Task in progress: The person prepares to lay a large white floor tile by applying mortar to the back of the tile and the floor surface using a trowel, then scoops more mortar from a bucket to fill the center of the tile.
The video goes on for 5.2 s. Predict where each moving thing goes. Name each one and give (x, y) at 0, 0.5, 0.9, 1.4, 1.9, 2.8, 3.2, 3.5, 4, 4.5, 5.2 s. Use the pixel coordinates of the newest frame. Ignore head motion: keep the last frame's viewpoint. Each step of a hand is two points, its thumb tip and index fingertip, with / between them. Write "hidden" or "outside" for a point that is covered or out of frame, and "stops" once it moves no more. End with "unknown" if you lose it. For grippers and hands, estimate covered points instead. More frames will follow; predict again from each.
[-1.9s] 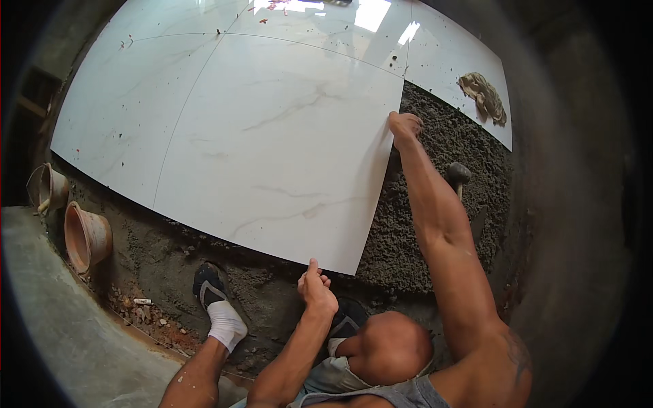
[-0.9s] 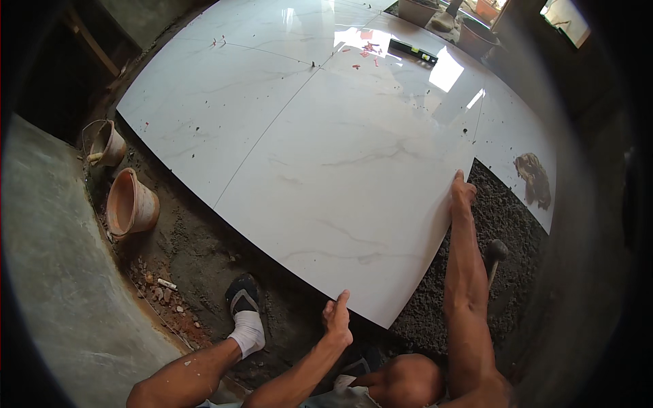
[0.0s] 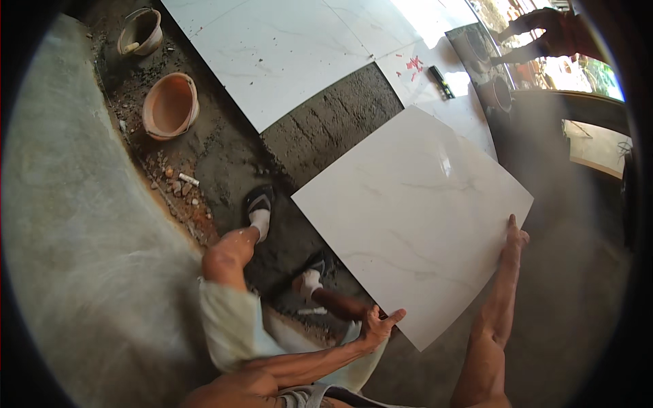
large white marble-look tile with ribbed back: (413, 219) (474, 332) (507, 347) (575, 355) hidden outside (535, 399) (495, 390) outside (175, 208) (110, 107)
left hand: (403, 305)/(395, 307) outside outside unknown
right hand: (511, 212)/(512, 228) (579, 314)/(579, 316) unknown

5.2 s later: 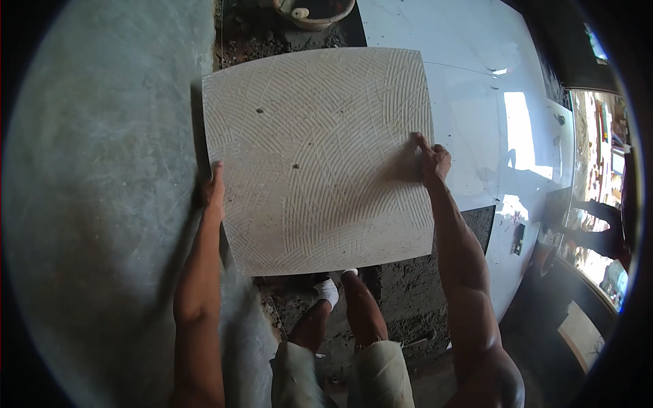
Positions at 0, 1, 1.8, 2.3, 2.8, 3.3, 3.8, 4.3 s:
large white marble-look tile with ribbed back: (318, 158) (304, 141) (339, 297) stops
mortar bucket with wire handle: (314, 10) (314, 10) (314, 10) outside hidden outside outside outside
mortar-coated trowel with wooden handle: (299, 13) (299, 13) (299, 13) outside hidden outside outside outside
left hand: (213, 162)/(209, 174) (197, 147)/(197, 161) (268, 397)/(259, 393) unknown
right hand: (411, 133)/(422, 155) (403, 112)/(411, 129) outside unknown

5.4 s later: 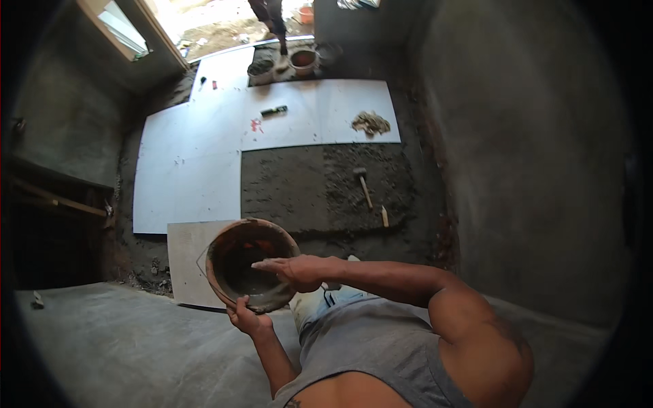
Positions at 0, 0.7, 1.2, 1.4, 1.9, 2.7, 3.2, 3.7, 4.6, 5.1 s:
mortar bucket with wire handle: (253, 265) (314, 167) (346, 156) (356, 163) (378, 149) (380, 161) (349, 194) (232, 295) (163, 367) (96, 371)
mortar-coated trowel with wooden handle: (265, 266) (339, 180) (362, 161) (368, 166) (393, 151) (394, 160) (369, 186) (252, 277) (147, 346) (98, 376)
crumpled dirty beige rag: (370, 123) (370, 123) (370, 123) (370, 123) (379, 83) (377, 87) (355, 137) stops
left hand: (244, 295)/(231, 288) (301, 182)/(296, 181) (357, 156)/(350, 156) (366, 160)/(364, 161) (386, 144)/(378, 145) (384, 161)/(375, 163) (349, 215)/(343, 218) (225, 310)/(230, 321) (161, 391)/(155, 386) (96, 397)/(87, 376)
right hand: (288, 288)/(254, 261) (410, 88)/(395, 84) (381, 124)/(377, 122) (369, 113)/(369, 105) (381, 77)/(382, 79) (375, 85)/(377, 82) (372, 166)/(378, 171) (250, 290)/(260, 284) (152, 361)/(158, 346) (101, 384)/(96, 379)

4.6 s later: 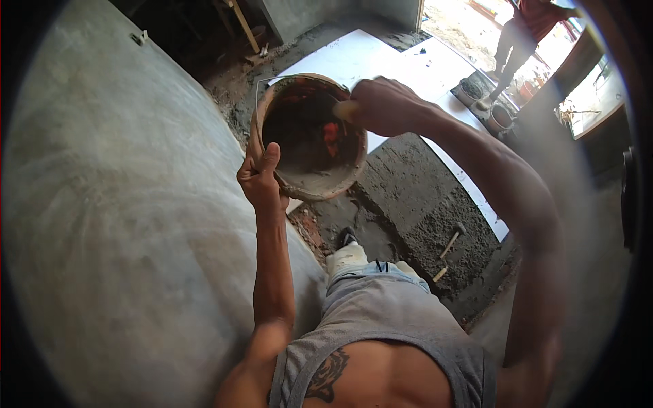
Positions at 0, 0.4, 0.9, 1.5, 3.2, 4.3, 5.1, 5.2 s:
mortar bucket with wire handle: (309, 136) (236, 51) (293, 38) (361, 22) (327, 31) (267, 38) (245, 35) (244, 39)
mortar-coated trowel with wooden handle: (341, 108) (228, 48) (283, 10) outside (359, 32) (289, 15) (254, 29) (249, 51)
left hand: (272, 141)/(266, 134) (183, 57)/(202, 46) (209, 20)/(244, 9) outside (264, 3)/(279, 11) (224, 35)/(221, 30) (200, 35)/(202, 23) (198, 37)/(200, 27)
right hand: (350, 115)/(372, 119) (258, 49)/(262, 42) outside outside (413, 59)/(397, 35) (295, 36)/(304, 16) (276, 54)/(267, 31) (272, 70)/(268, 53)

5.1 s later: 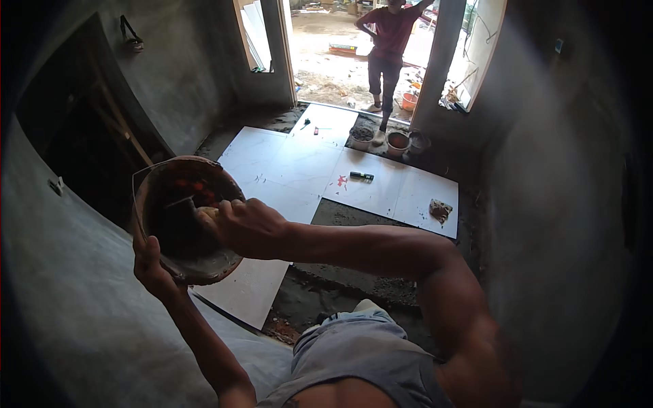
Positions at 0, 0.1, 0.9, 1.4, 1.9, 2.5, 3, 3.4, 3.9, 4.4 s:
mortar bucket with wire handle: (190, 220) (189, 222) (134, 223) (129, 215) (169, 244) (218, 258) (221, 255) stops
mortar-coated trowel with wooden handle: (196, 211) (199, 233) (149, 226) (134, 204) (178, 235) (223, 252) (226, 250) (227, 251) (233, 256) (230, 252)
left hand: (151, 235)/(142, 213) (149, 235)/(140, 215) (116, 233)/(113, 227) (121, 219)/(123, 223) (169, 245)/(169, 246) (220, 258)/(219, 263) (225, 257)/(226, 262) stops
right hand: (227, 231)/(208, 210) (228, 246)/(217, 231) (168, 223)/(152, 221) (144, 201)/(137, 198) (183, 232)/(180, 232) (225, 249)/(223, 252) (230, 247)/(226, 247) (231, 250)/(229, 250) (238, 256)/(234, 255) (233, 252)/(233, 251)

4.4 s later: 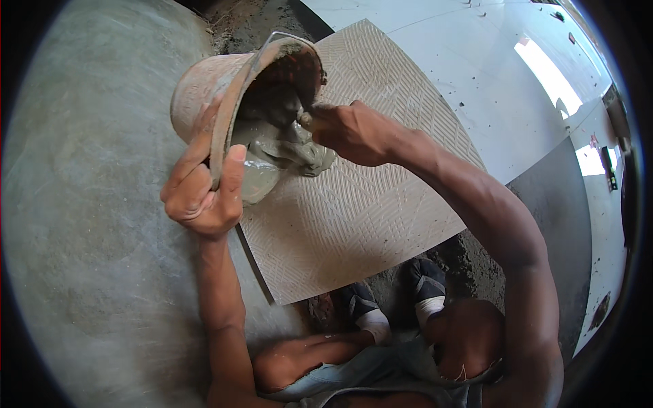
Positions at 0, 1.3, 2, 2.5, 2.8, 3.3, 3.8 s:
mortar bucket with wire handle: (250, 110) (179, 152) (150, 148) (174, 128) (183, 126) (167, 115) (189, 96)
mortar-coated trowel with wooden handle: (304, 120) (295, 156) (260, 149) (283, 181) (320, 144) (302, 136) (302, 169)
left hand: (237, 142)/(212, 182) (184, 157)/(176, 182) (150, 177)/(146, 213) (159, 134)/(153, 174) (161, 133)/(152, 171) (112, 128)/(112, 158) (140, 96)/(140, 139)
right hand: (322, 133)/(326, 127) (346, 197)/(326, 169) (292, 171)/(290, 136) (338, 227)/(324, 183) (376, 191)/(357, 159) (353, 181)/(347, 141) (347, 231)/(334, 195)

